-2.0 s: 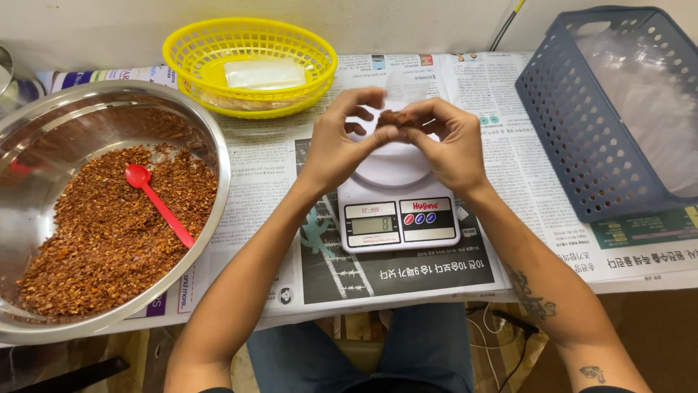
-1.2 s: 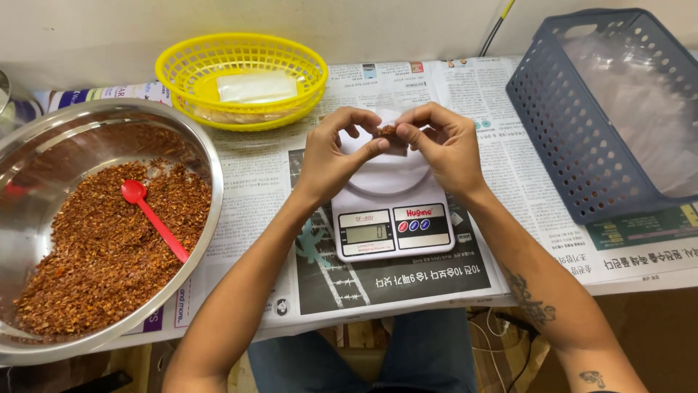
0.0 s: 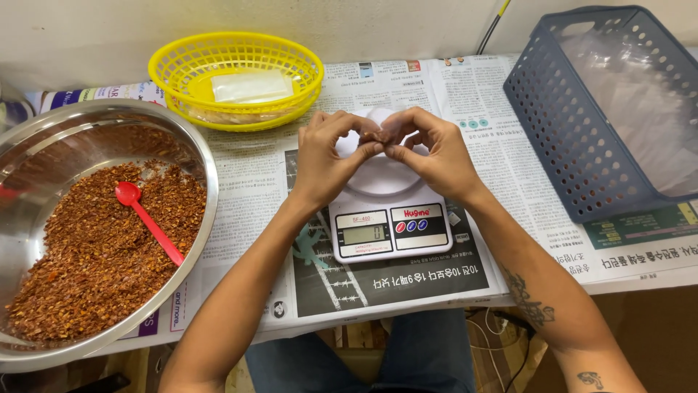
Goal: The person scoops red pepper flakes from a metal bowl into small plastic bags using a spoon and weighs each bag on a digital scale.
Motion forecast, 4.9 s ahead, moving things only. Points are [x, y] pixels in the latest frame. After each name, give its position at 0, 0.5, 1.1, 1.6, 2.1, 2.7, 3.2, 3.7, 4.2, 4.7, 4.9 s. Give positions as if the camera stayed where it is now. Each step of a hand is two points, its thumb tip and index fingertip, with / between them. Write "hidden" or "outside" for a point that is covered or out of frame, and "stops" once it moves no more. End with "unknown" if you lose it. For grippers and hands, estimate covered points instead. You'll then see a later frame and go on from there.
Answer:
small clear plastic bag of pepper flakes: [380, 134] [382, 132] [373, 131] [376, 126] [375, 127] [380, 138] [378, 153] stops
left hand: [385, 145]/[376, 127] [382, 145]/[375, 130] [385, 144]/[376, 126] [380, 148]/[373, 131] [384, 148]/[374, 141] [377, 139]/[374, 135] [373, 143]/[360, 148] [334, 109]/[328, 130] [346, 116]/[334, 129] [341, 117]/[325, 136] [319, 126]/[341, 110]
right hand: [377, 149]/[382, 125] [383, 141]/[386, 127] [377, 137]/[383, 126] [382, 144]/[389, 128] [377, 146]/[387, 121] [391, 131]/[391, 120] [387, 147]/[392, 141] [420, 105]/[418, 108] [423, 107]/[419, 109] [434, 97]/[432, 114] [450, 98]/[440, 125]

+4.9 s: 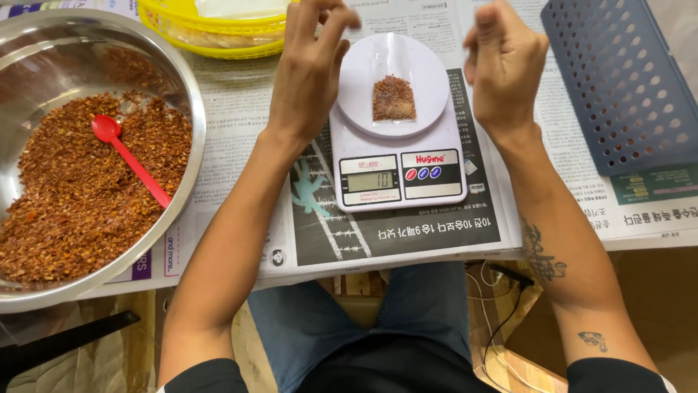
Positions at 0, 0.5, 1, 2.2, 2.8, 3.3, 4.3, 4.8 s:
small clear plastic bag of pepper flakes: [393, 88] [393, 88] [392, 85] outside outside outside outside outside
red plastic spoon: [131, 160] [131, 160] [131, 160] [131, 160] [131, 160] [137, 88] [156, 82] [120, 84]
left hand: [322, 46]/[350, 23] [349, 51]/[344, 47] [386, 67]/[366, 80] outside outside outside [6, 137]/outside [19, 142]/[4, 115]
right hand: [485, 10]/[466, 50] [448, 26]/[438, 46] [403, 73]/[411, 45] [103, 149]/[107, 145] [132, 168]/[134, 152] [133, 79]/[120, 78] [198, 62]/[222, 62] unknown

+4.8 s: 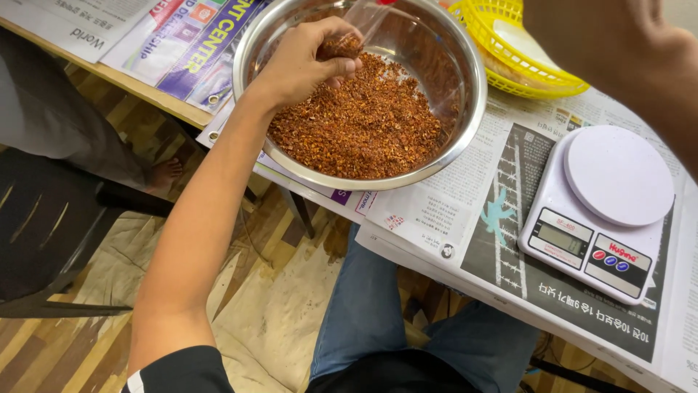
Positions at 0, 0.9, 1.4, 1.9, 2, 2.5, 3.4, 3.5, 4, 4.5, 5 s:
small clear plastic bag of pepper flakes: [349, 35] [353, 51] [353, 53] [341, 26] [321, 19] [336, 26] [399, 30] [399, 32] [434, 27] [677, 55] [665, 161]
red plastic spoon: [432, 65] [398, 43] [405, 47] [433, 28] [433, 43] [398, 120] stops
left hand: [355, 68]/[362, 47] [346, 80]/[362, 54] [352, 84]/[358, 66] [340, 55]/[344, 47] [339, 41]/[339, 26] [353, 39]/[360, 18] [390, 53]/[393, 38] [389, 53]/[391, 34] [427, 39]/[423, 32] [659, 65]/[643, 57] [641, 138]/[639, 139]

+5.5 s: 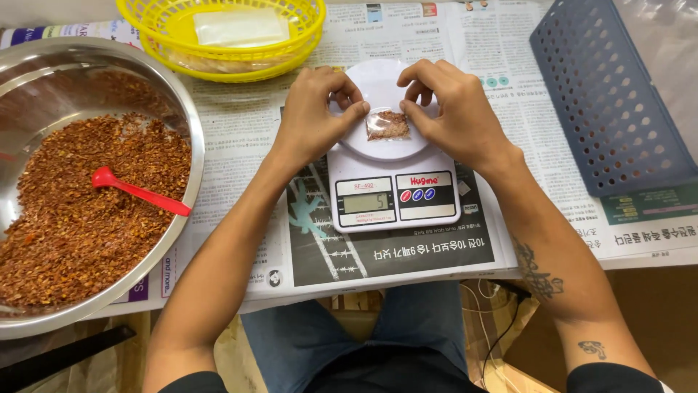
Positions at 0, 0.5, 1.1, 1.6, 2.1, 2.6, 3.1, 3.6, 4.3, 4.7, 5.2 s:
small clear plastic bag of pepper flakes: [387, 114] [383, 118] [383, 118] [383, 118] [383, 118] [383, 118] [385, 101] [295, 140] outside outside outside
red plastic spoon: [141, 192] [141, 192] [141, 192] [141, 192] [141, 192] [141, 192] [141, 192] [141, 192] [116, 152] [103, 90] [120, 73]
left hand: [368, 108]/[357, 107] [336, 65]/[336, 101] [324, 64]/[323, 97] [329, 73]/[337, 59] [319, 94]/[345, 77] [359, 91]/[347, 95] [387, 106]/[378, 103] [313, 156]/[314, 129] outside [28, 165]/outside [34, 177]/outside
right hand: [404, 107]/[402, 91] [429, 59]/[438, 82] [430, 64]/[436, 74] [434, 59]/[439, 82] [435, 59]/[432, 46] [418, 83]/[412, 70] [390, 88]/[402, 74] outside [151, 139]/[157, 137] [124, 70]/[116, 73] [143, 42]/[141, 42]

